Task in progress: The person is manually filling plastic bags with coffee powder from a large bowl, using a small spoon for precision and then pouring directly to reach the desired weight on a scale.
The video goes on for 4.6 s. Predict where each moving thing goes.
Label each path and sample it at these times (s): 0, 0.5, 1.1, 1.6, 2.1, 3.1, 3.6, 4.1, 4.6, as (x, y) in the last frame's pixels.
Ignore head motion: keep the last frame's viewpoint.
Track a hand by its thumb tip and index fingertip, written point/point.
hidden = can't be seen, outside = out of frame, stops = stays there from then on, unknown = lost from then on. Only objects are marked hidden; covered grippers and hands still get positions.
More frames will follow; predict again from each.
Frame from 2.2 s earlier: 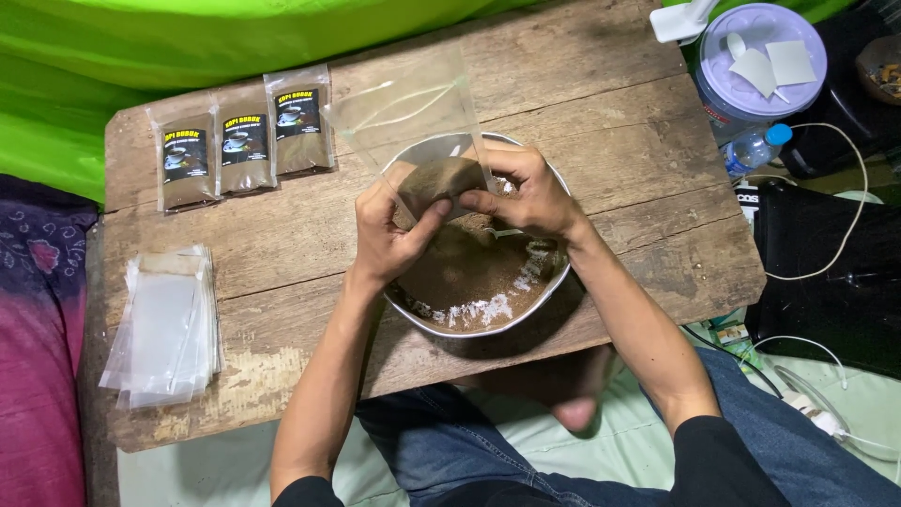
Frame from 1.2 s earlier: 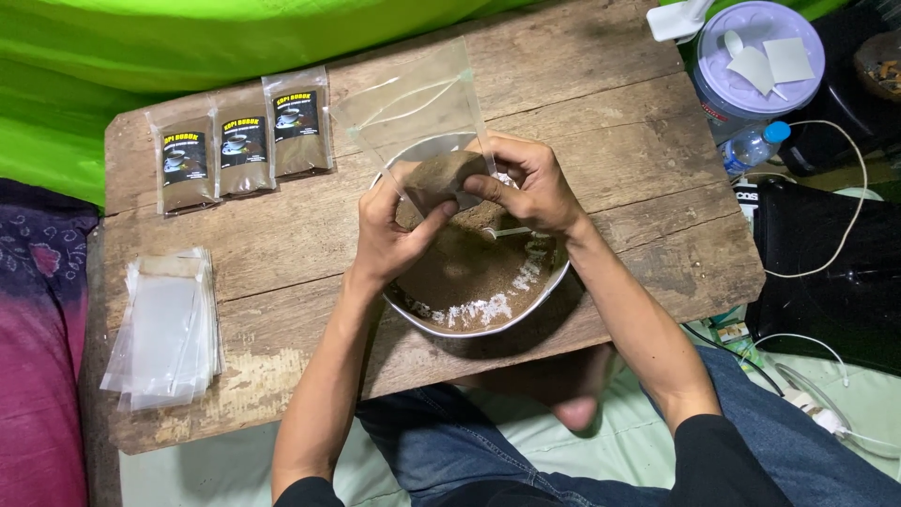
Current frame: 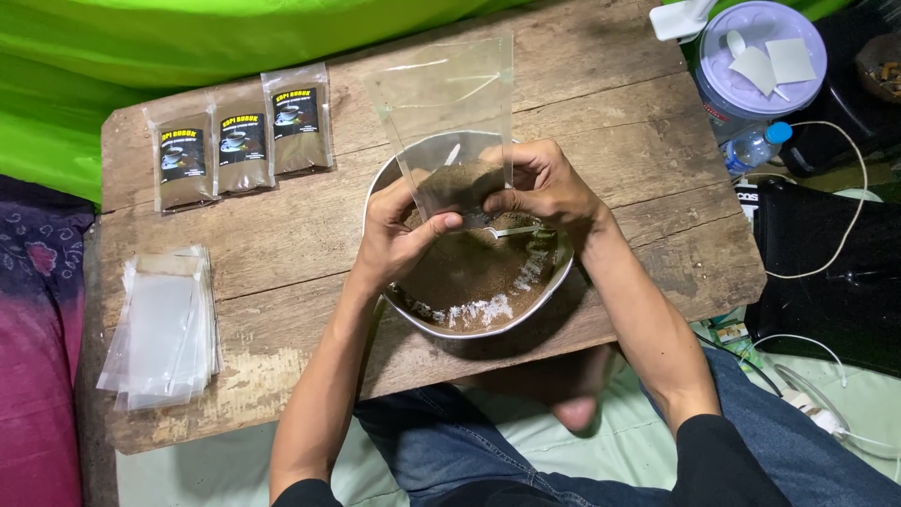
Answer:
clear unlabeled zip pouch with coffee powder: (450, 130) (432, 122) (421, 116) (423, 114) (424, 115) (427, 117) (423, 117) stops
left hand: (463, 216)/(456, 198) (459, 205)/(451, 195) (452, 197)/(442, 184) (452, 198)/(441, 177) (452, 195)/(440, 174) (447, 196)/(437, 180) (452, 196)/(439, 183) (453, 196)/(438, 185) (439, 186)/(425, 180)
right hand: (486, 202)/(473, 179) (480, 193)/(469, 164) (466, 201)/(458, 175) (467, 204)/(464, 188) (467, 204)/(463, 190) (462, 208)/(460, 198) (459, 209)/(456, 197) (456, 215)/(455, 207) (455, 196)/(451, 189)

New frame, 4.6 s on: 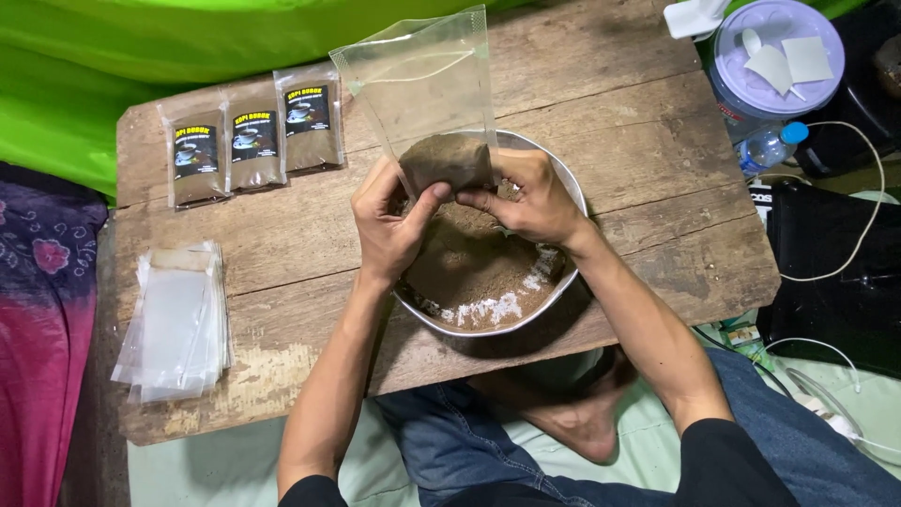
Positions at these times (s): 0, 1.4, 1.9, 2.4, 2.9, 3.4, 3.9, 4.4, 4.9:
clear unlabeled zip pouch with coffee powder: (428, 107) (450, 98) (454, 96) (448, 114) (479, 127) (471, 117) (448, 107) stops
left hand: (445, 183)/(431, 177) (419, 176)/(424, 163) (407, 165)/(392, 144) (464, 195)/(449, 164) (460, 204)/(452, 177) (455, 197)/(446, 174) (449, 192)/(437, 177) stops
right hand: (460, 193)/(457, 185) (478, 177)/(474, 183) (483, 179)/(483, 190) (475, 183)/(465, 128) (526, 167)/(485, 99) (534, 165)/(487, 98) (545, 155)/(491, 94) (539, 158)/(488, 99) (543, 161)/(489, 103)

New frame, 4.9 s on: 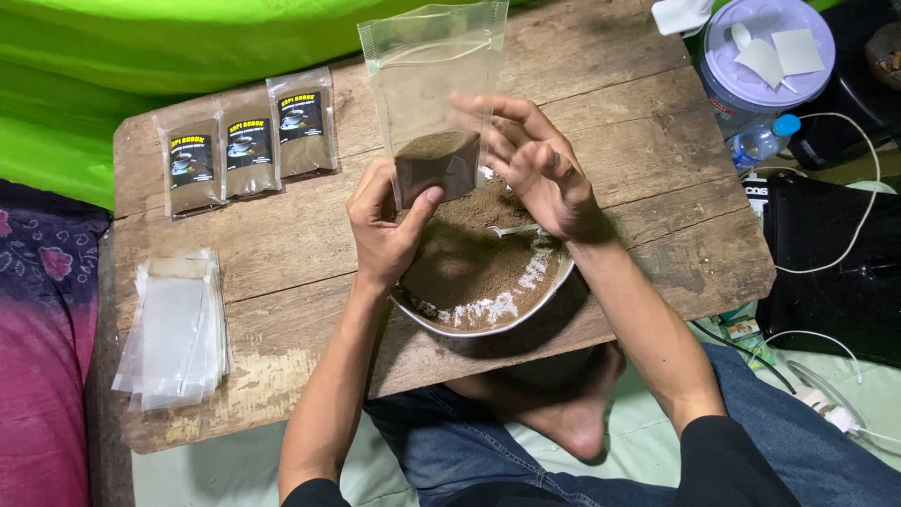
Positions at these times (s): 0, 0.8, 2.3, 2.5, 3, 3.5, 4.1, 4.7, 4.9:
clear unlabeled zip pouch with coffee powder: (435, 107) (421, 107) (447, 117) (468, 129) (418, 105) (428, 121) (425, 129) (460, 136) (462, 135)
left hand: (441, 192)/(428, 173) (434, 189)/(421, 172) (443, 191)/(432, 181) (453, 199)/(442, 185) (433, 187)/(421, 176) (447, 195)/(434, 188) (425, 190)/(417, 177) (437, 215)/(410, 136) (425, 216)/(399, 133)
right hand: (532, 160)/(479, 103) (526, 163)/(477, 107) (511, 151)/(498, 112) (515, 135)/(505, 129) (571, 98)/(560, 124) (485, 158)/(468, 148) (461, 193)/(452, 181) (462, 186)/(455, 167) (465, 187)/(458, 168)

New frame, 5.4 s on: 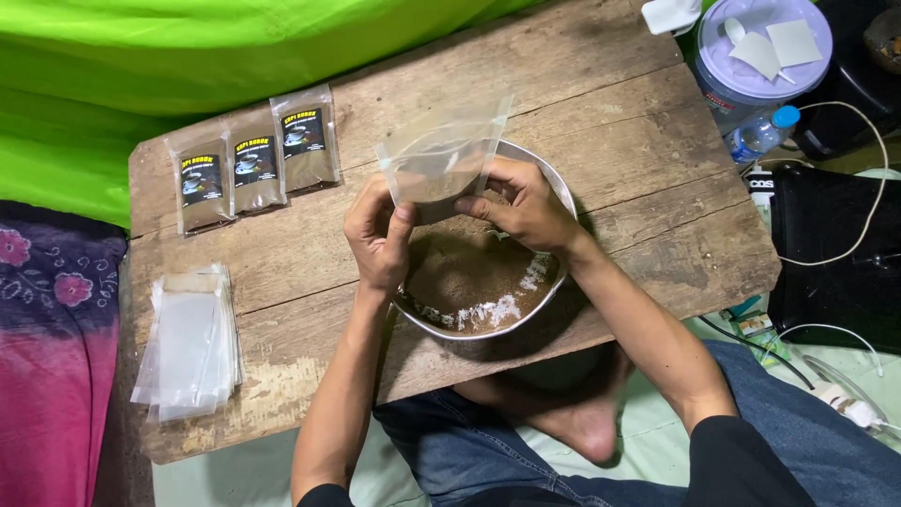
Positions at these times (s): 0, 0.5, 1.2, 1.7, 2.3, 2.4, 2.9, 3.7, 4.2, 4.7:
clear unlabeled zip pouch with coffee powder: (442, 158) (448, 137) (358, 240) (294, 254) (353, 249) (359, 246) (373, 247) stops
small white plastic spoon: (504, 234) (504, 234) (504, 234) (504, 234) (504, 234) (514, 233) (506, 227) (456, 212) (302, 232) (276, 229)
left hand: (412, 203)/(422, 177) (373, 191)/(383, 203) (414, 284)/(275, 177) (335, 294)/(234, 183) (395, 286)/(327, 181) (396, 286)/(332, 185) (416, 288)/(350, 190) (420, 284)/(355, 194) stops
right hand: (456, 204)/(447, 181) (463, 196)/(460, 180) (415, 271)/(425, 246) (519, 223)/(522, 204) (547, 228)/(538, 219) (546, 226)/(537, 220) (540, 215)/(528, 211) (532, 193)/(519, 189) (457, 197)/(438, 193) (454, 217)/(436, 213)

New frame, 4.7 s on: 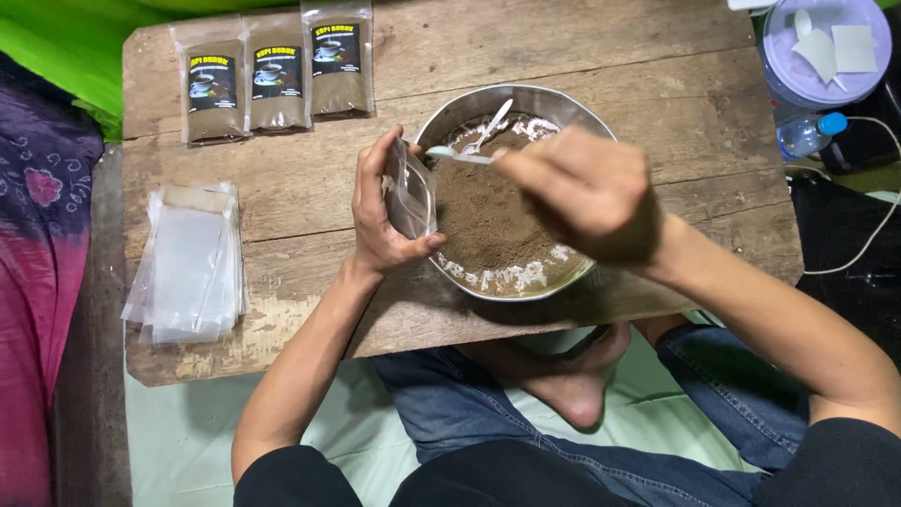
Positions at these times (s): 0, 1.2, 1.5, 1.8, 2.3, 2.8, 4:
clear unlabeled zip pouch with coffee powder: (411, 192) (409, 191) (415, 196) (414, 198) (406, 193) (392, 212) (392, 146)
small white plastic spoon: (462, 156) (536, 156) (474, 178) (442, 237) (558, 267) hidden (535, 7)
left hand: (459, 238)/(398, 127) (457, 236)/(395, 129) (455, 237)/(405, 133) (453, 241)/(403, 137) (440, 233)/(393, 133) (416, 253)/(374, 155) (426, 198)/(380, 92)
right hand: (525, 170)/(504, 162) (573, 147)/(558, 139) (517, 157)/(492, 159) (497, 197)/(489, 179) (574, 159)/(559, 158) (579, 190)/(586, 204) (554, 106)/(536, 100)

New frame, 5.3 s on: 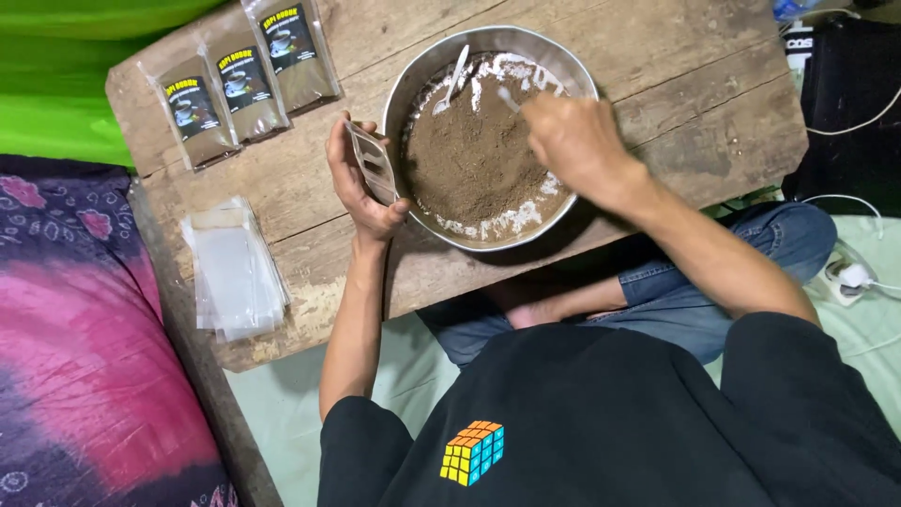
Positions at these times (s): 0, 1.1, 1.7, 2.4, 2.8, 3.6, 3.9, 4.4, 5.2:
clear unlabeled zip pouch with coffee powder: (373, 166) (373, 175) (374, 178) (377, 184) (378, 182) (383, 181) (375, 179) (342, 187) (357, 184)
small white plastic spoon: (511, 101) (528, 119) (503, 126) (508, 151) (514, 143) (393, 170) (458, 135) (494, 134) (486, 134)
left hand: (407, 202)/(345, 119) (405, 213)/(346, 124) (417, 221)/(346, 126) (422, 223)/(350, 129) (423, 223)/(353, 130) (428, 220)/(359, 129) (419, 225)/(350, 128) (393, 227)/(313, 133) (410, 226)/(331, 131)
right hand: (547, 117)/(537, 118) (559, 130)/(557, 144) (538, 140)/(529, 149) (535, 147)/(523, 146) (551, 142)/(537, 140) (435, 180)/(421, 175) (508, 152)/(487, 144) (532, 145)/(517, 144) (523, 141)/(508, 139)

